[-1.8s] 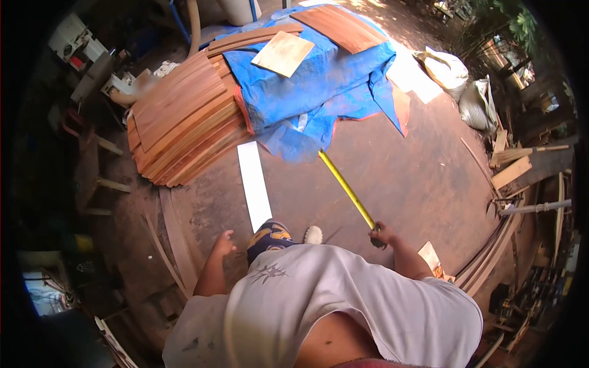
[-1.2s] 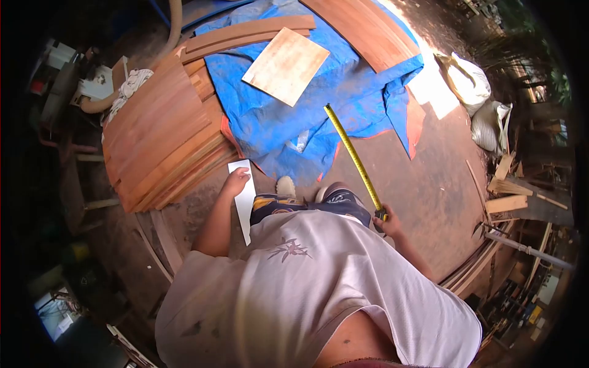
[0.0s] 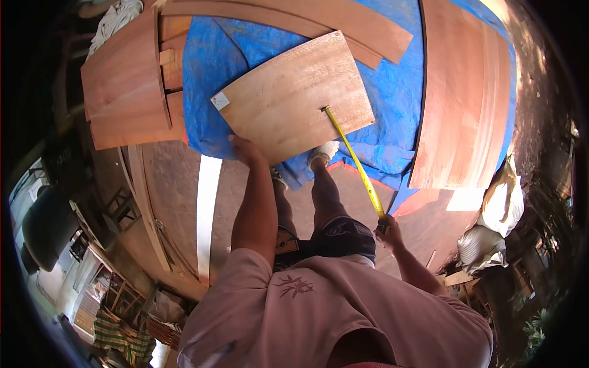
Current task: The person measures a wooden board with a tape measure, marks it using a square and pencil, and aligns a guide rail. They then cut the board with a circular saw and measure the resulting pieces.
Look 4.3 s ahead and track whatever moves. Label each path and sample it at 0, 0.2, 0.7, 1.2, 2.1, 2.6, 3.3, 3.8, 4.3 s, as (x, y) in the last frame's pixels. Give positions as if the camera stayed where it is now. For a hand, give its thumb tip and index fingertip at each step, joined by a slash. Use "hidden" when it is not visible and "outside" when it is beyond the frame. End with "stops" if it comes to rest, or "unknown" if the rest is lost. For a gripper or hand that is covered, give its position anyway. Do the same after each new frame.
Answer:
yellow and black tape measure: (383, 224) (382, 222) (376, 222) (343, 248) (251, 306) (227, 308) (184, 304) (173, 305) (177, 310)
small pale plywood panel with white label: (294, 97) (294, 94) (314, 62) (325, 67) (313, 80) stops
left hand: (231, 134)/(243, 134) (220, 128)/(234, 121) (233, 63)/(237, 77) (228, 71)/(240, 75) outside outside (168, 282)/(169, 268) (179, 297)/(180, 290) (198, 309)/(198, 307)
right hand: (374, 234)/(383, 218) (373, 232)/(382, 216) (366, 229)/(379, 214) (332, 250)/(349, 241) (248, 303)/(259, 304) (224, 305)/(232, 306) (182, 303)/(189, 304) (172, 305)/(177, 305) (177, 310)/(180, 308)

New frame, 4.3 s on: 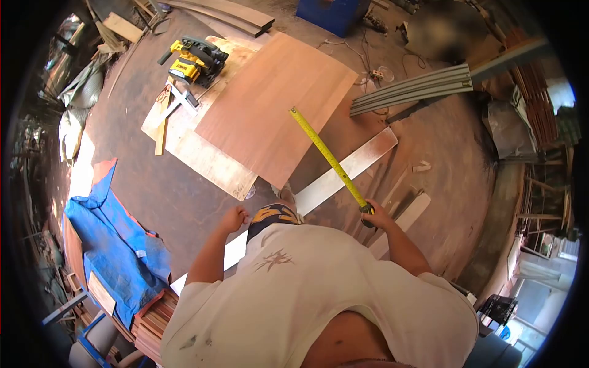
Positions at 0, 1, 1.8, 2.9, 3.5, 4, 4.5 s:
yellow and black tape measure: (367, 212) (347, 103) (297, 71) (259, 53) (291, 26) stops
left hand: (246, 214)/(245, 217) (310, 197)/(300, 202) (277, 148)/(265, 151) (263, 105)/(235, 115) (264, 118)/(234, 122) stops
right hand: (360, 217)/(364, 203) (351, 107)/(340, 106) (296, 76)/(287, 75) (261, 54)/(253, 56) (294, 28)/(286, 28) stops

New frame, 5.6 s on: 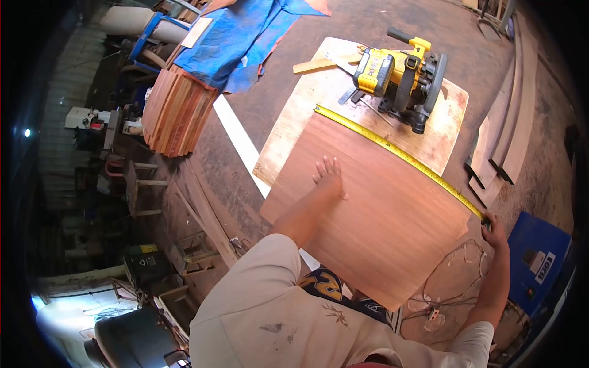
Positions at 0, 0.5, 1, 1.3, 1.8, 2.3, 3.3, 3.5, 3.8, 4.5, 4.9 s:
yellow and black tape measure: (486, 222) (487, 220) (483, 220) (483, 220) (483, 220) (484, 220) (450, 225) (424, 233) (383, 231) (392, 237) (392, 237)
right hand: (484, 229)/(486, 215) (485, 227)/(487, 213) (481, 227)/(484, 213) (482, 227)/(484, 213) (481, 227)/(484, 213) (482, 226)/(484, 212) (446, 230)/(453, 207) (417, 234)/(435, 217) (375, 240)/(386, 221) (319, 270)/(331, 249) (356, 284)/(373, 273)

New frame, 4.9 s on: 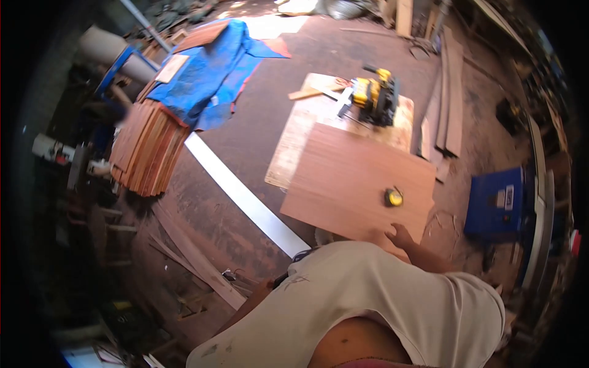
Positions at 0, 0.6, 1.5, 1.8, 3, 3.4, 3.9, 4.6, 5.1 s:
yellow and black tape measure: (393, 197) (393, 197) (393, 197) (393, 197) (372, 207) (347, 210) (390, 264) (396, 262) (395, 262)
left hand: (274, 290)/(275, 285) (307, 323)/(305, 318) (234, 300)/(235, 297) (229, 285)/(232, 282) (259, 245)/(258, 243) (337, 207)/(337, 200) (387, 189)/(387, 182) (315, 209)/(317, 195) (315, 205)/(314, 191)
right hand: (385, 234)/(392, 224) (391, 253)/(395, 248) (308, 229)/(315, 222) (332, 225)/(343, 217) (384, 195)/(371, 197) (345, 219)/(350, 205) (380, 272)/(395, 256) (391, 261)/(400, 256) (388, 262)/(400, 257)

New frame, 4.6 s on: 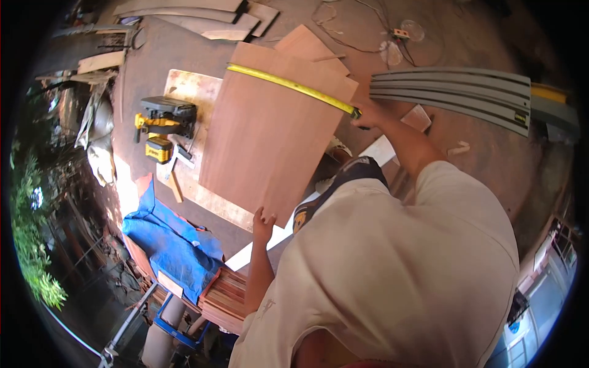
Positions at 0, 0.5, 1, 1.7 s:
left hand: (274, 215)/(261, 207) (267, 221)/(255, 215) (276, 232)/(265, 225) (278, 233)/(267, 227)

